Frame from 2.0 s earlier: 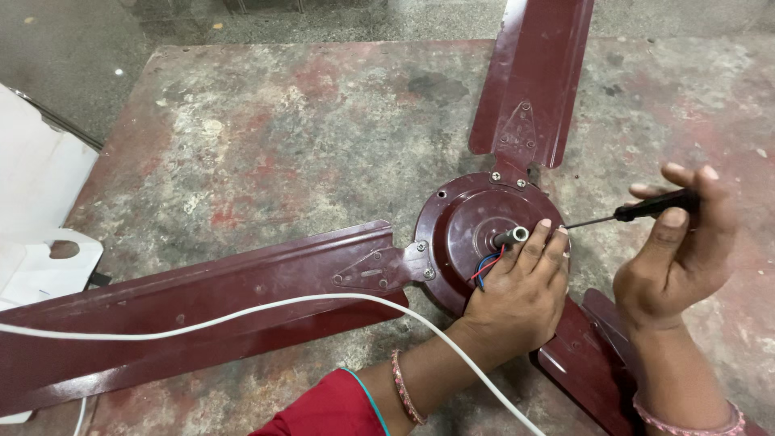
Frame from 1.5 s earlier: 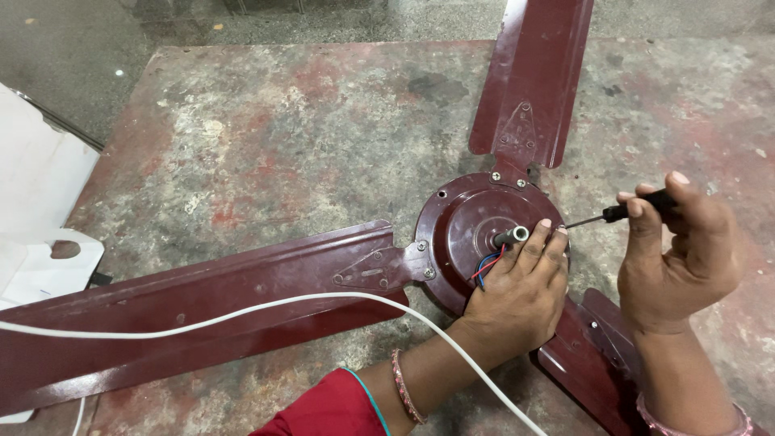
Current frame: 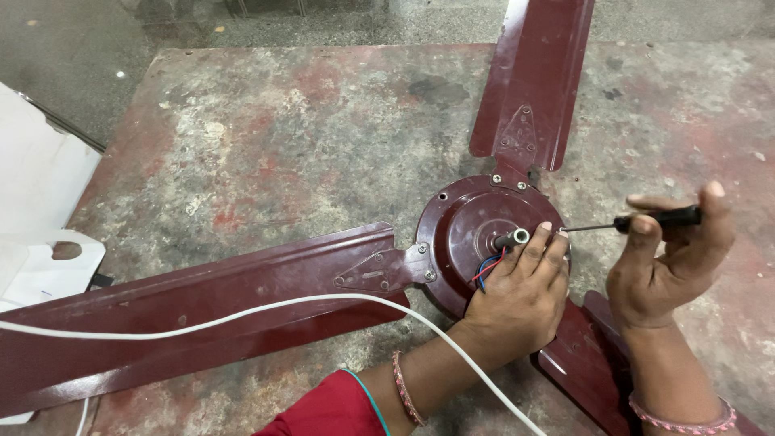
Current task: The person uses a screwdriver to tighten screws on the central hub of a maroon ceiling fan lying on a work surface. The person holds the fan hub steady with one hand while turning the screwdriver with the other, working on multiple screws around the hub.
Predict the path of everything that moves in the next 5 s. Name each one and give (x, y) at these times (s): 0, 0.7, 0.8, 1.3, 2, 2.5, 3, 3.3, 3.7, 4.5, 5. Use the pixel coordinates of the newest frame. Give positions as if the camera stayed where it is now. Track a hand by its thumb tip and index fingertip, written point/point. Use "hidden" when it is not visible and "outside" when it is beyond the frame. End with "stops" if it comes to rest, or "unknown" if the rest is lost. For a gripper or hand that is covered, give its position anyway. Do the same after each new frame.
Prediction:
right hand: (638, 218)/(700, 195) (632, 212)/(696, 203) (629, 210)/(697, 201) (634, 228)/(690, 200) (642, 206)/(692, 203) (658, 240)/(688, 202) (662, 215)/(685, 200) (654, 213)/(683, 203) (652, 213)/(687, 206) (668, 230)/(691, 189) (664, 223)/(682, 198)

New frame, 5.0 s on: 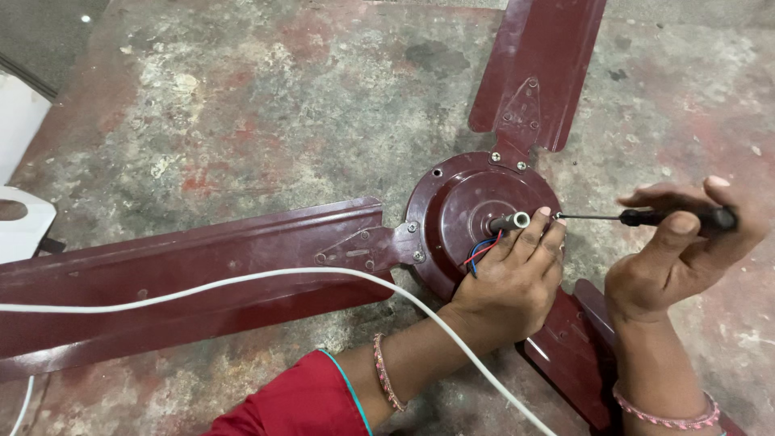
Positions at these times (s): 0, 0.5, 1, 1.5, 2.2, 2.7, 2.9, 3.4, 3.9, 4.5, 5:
black-handled screwdriver: (641, 218) (640, 217) (643, 213) (638, 209) (623, 212) (638, 210) (632, 211) (644, 208) (627, 214) (645, 208) (632, 211)
right hand: (679, 222)/(701, 195) (676, 218)/(713, 191) (699, 230)/(691, 200) (675, 216)/(710, 187) (644, 213)/(695, 191) (673, 212)/(713, 182) (662, 205)/(690, 194) (669, 197)/(687, 180) (647, 218)/(703, 201) (661, 205)/(721, 181) (650, 206)/(711, 193)

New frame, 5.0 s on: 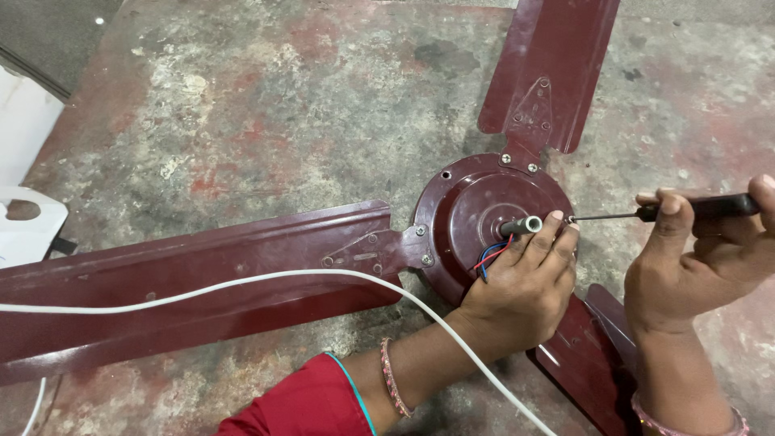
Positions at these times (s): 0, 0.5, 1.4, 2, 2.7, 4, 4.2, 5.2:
right hand: (669, 209)/(734, 196) (662, 217)/(755, 202) (677, 209)/(727, 204) (699, 230)/(728, 202) (690, 206)/(745, 188) (683, 225)/(717, 216) (679, 222)/(722, 203) (671, 214)/(708, 206)

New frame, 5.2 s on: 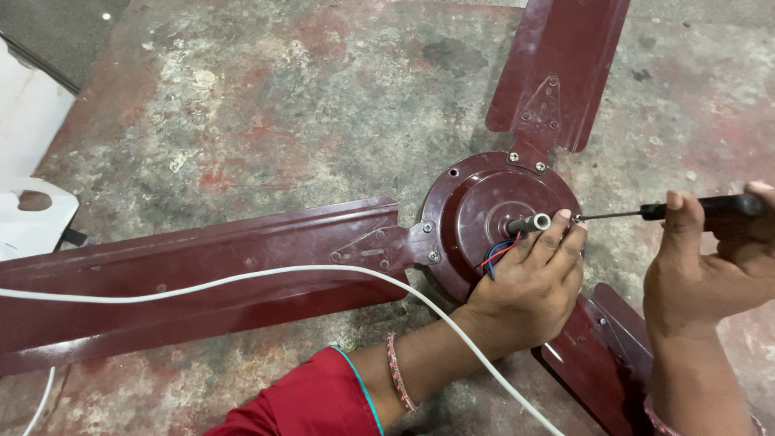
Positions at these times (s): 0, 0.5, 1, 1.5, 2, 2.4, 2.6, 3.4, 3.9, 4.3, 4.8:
black-handled screwdriver: (655, 212) (658, 208) (648, 217) (664, 217) (653, 215) (647, 221) (645, 222) (667, 213) (651, 221) (657, 217) (637, 216)
right hand: (679, 212)/(716, 203) (680, 208)/(717, 182) (671, 222)/(720, 208) (708, 224)/(739, 193) (681, 220)/(720, 195) (665, 224)/(716, 211) (662, 219)/(740, 203) (709, 217)/(689, 205) (669, 222)/(715, 211) (669, 220)/(725, 190) (657, 219)/(704, 207)

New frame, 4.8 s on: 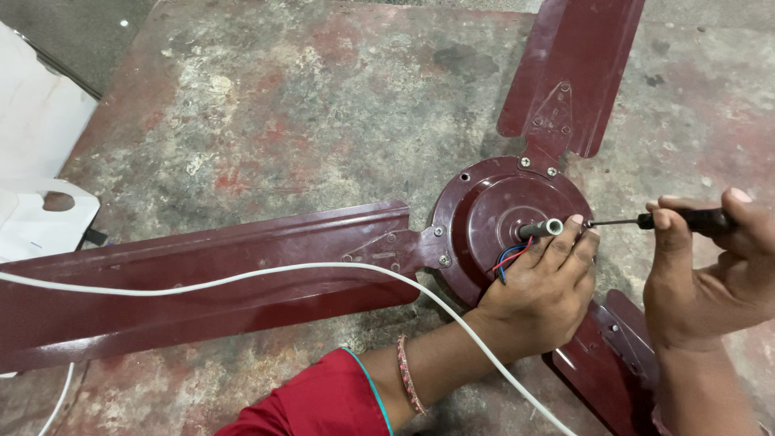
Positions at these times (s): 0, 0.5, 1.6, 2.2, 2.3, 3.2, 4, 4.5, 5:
black-handled screwdriver: (648, 220) (663, 226) (651, 228) (664, 224) (668, 224) (676, 215) (671, 224) (666, 221) (655, 221)
right hand: (669, 224)/(717, 212) (685, 218)/(740, 204) (668, 222)/(728, 207) (687, 231)/(741, 209) (687, 233)/(748, 209) (703, 223)/(758, 197) (711, 234)/(750, 215) (690, 222)/(749, 215) (675, 219)/(742, 205)

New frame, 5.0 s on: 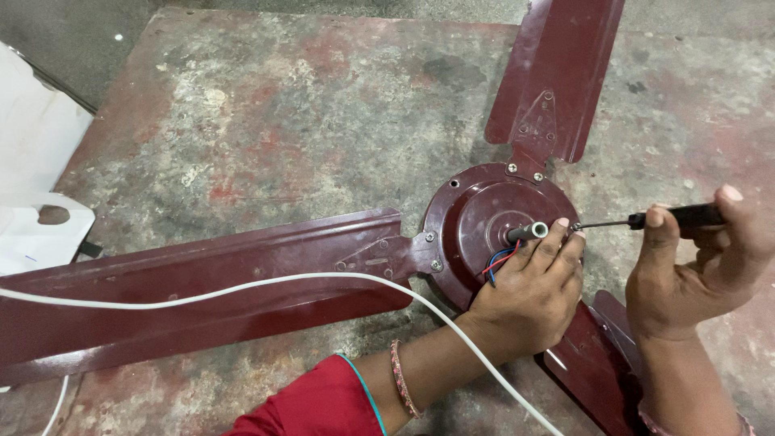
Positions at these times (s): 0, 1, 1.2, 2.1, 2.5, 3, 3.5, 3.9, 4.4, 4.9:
black-handled screwdriver: (638, 220) (641, 226) (644, 224) (645, 226) (658, 212) (601, 170) (585, 162) (597, 146) (602, 159) (583, 154)
left hand: (578, 291)/(574, 263) (578, 294)/(572, 264) (578, 298)/(577, 268) (556, 252)/(539, 196) (558, 252)/(532, 188) (559, 261)/(527, 185) (558, 259)/(529, 187) (559, 257)/(530, 185) (556, 256)/(528, 193) (558, 256)/(542, 210)
right hand: (657, 218)/(719, 203) (660, 224)/(725, 219) (665, 222)/(723, 214) (662, 217)/(729, 211) (683, 213)/(746, 192) (619, 164)/(674, 135) (597, 155)/(643, 127) (620, 128)/(639, 117) (628, 145)/(666, 139) (609, 149)/(637, 126)

